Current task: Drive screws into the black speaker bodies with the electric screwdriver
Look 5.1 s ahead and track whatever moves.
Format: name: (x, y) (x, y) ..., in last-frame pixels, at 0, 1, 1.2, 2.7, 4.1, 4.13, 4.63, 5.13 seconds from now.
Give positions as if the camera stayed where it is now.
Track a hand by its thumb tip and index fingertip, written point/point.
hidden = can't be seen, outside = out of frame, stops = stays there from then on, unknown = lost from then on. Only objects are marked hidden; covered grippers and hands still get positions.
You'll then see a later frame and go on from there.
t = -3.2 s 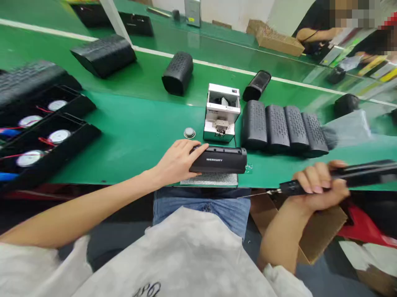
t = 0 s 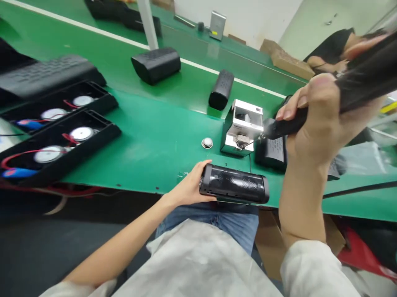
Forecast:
black electric screwdriver: (338, 97) (296, 108) (288, 103) (326, 109) (327, 126) (329, 126) (341, 119) (353, 111)
black speaker body: (234, 185) (234, 185) (234, 184) (235, 184) (231, 187) (232, 187) (225, 183) (219, 179)
right hand: (313, 83)/(343, 63) (273, 98)/(298, 81) (253, 104)/(273, 92) (302, 86)/(327, 82) (288, 126)/(306, 121) (284, 128)/(302, 125) unknown

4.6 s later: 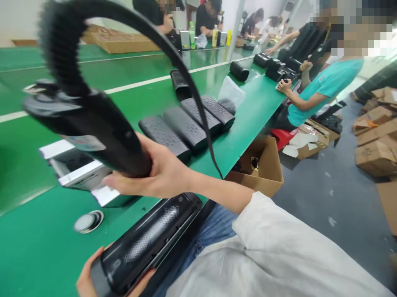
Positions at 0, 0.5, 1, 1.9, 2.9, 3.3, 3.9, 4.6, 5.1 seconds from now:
black electric screwdriver: (80, 133) (75, 113) outside (111, 138) (143, 124) (150, 122) outside hidden outside
black speaker body: (162, 232) (154, 237) (168, 225) (167, 227) hidden hidden (171, 223) (166, 231) (166, 229)

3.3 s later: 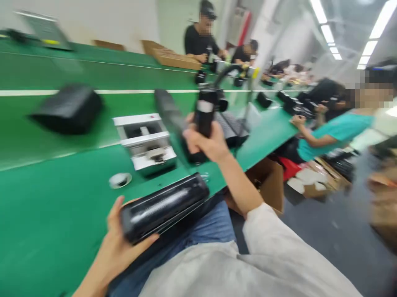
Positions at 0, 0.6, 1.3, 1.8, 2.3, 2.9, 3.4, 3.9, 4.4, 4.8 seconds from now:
black electric screwdriver: (203, 117) (139, 80) (142, 99) (145, 88) (115, 251) outside (80, 208) (124, 144) (144, 80) (144, 78)
black speaker body: hidden (175, 204) (172, 208) (172, 206) (169, 212) (162, 219) (168, 213) (172, 206) stops
right hand: (176, 134)/(185, 125) (95, 96)/(129, 90) (103, 101)/(130, 90) (112, 102)/(142, 94) unknown

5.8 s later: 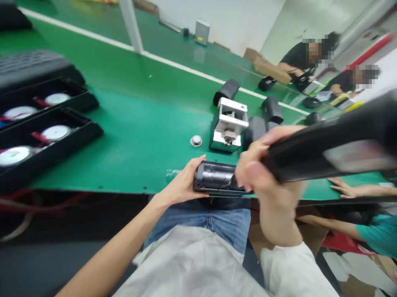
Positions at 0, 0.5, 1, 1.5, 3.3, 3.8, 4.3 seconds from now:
black electric screwdriver: (270, 132) (259, 169) (373, 126) (289, 69) (293, 169) hidden hidden
black speaker body: (222, 179) (204, 178) (225, 179) (225, 179) (227, 181) (232, 183) (226, 179)
left hand: (207, 196)/(204, 157) (201, 188)/(200, 161) (205, 193)/(205, 159) (207, 194)/(205, 157) (210, 198)/(205, 159) (210, 201)/(208, 163) (208, 195)/(206, 159)

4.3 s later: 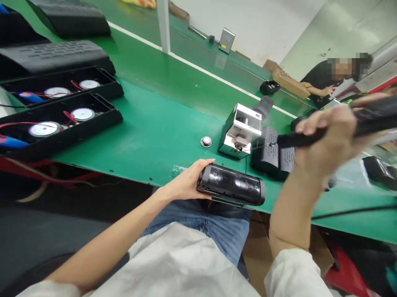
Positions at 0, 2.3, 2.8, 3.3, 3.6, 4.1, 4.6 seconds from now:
black electric screwdriver: hidden (323, 190) (322, 195) outside outside (271, 191) (278, 198)
black speaker body: (231, 185) hidden hidden (262, 197) (245, 194) (200, 82) (223, 95)

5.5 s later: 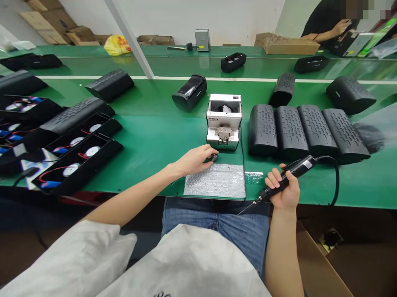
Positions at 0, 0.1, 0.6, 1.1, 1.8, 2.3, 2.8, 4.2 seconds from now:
black electric screwdriver: (287, 177) (286, 177) (287, 177) (287, 177) (283, 177) (283, 180) (282, 179) (281, 51)
black speaker body: (263, 130) (263, 130) (263, 130) (263, 130) (263, 130) (262, 131) (262, 131) (214, 171)
small round silver disc: (211, 158) (212, 158) (228, 160) (209, 164) (196, 132) stops
left hand: (208, 162)/(216, 156) (211, 161)/(219, 156) (227, 164)/(236, 162) (206, 166)/(215, 162) (197, 128)/(196, 126) (269, 132)/(252, 132) (276, 128)/(265, 134) (199, 188)/(188, 151)
right hand: (286, 171)/(281, 167) (286, 171)/(281, 167) (286, 171)/(281, 167) (287, 172)/(281, 168) (284, 171)/(279, 167) (283, 172)/(278, 168) (282, 169)/(277, 169) (232, 34)/(259, 20)

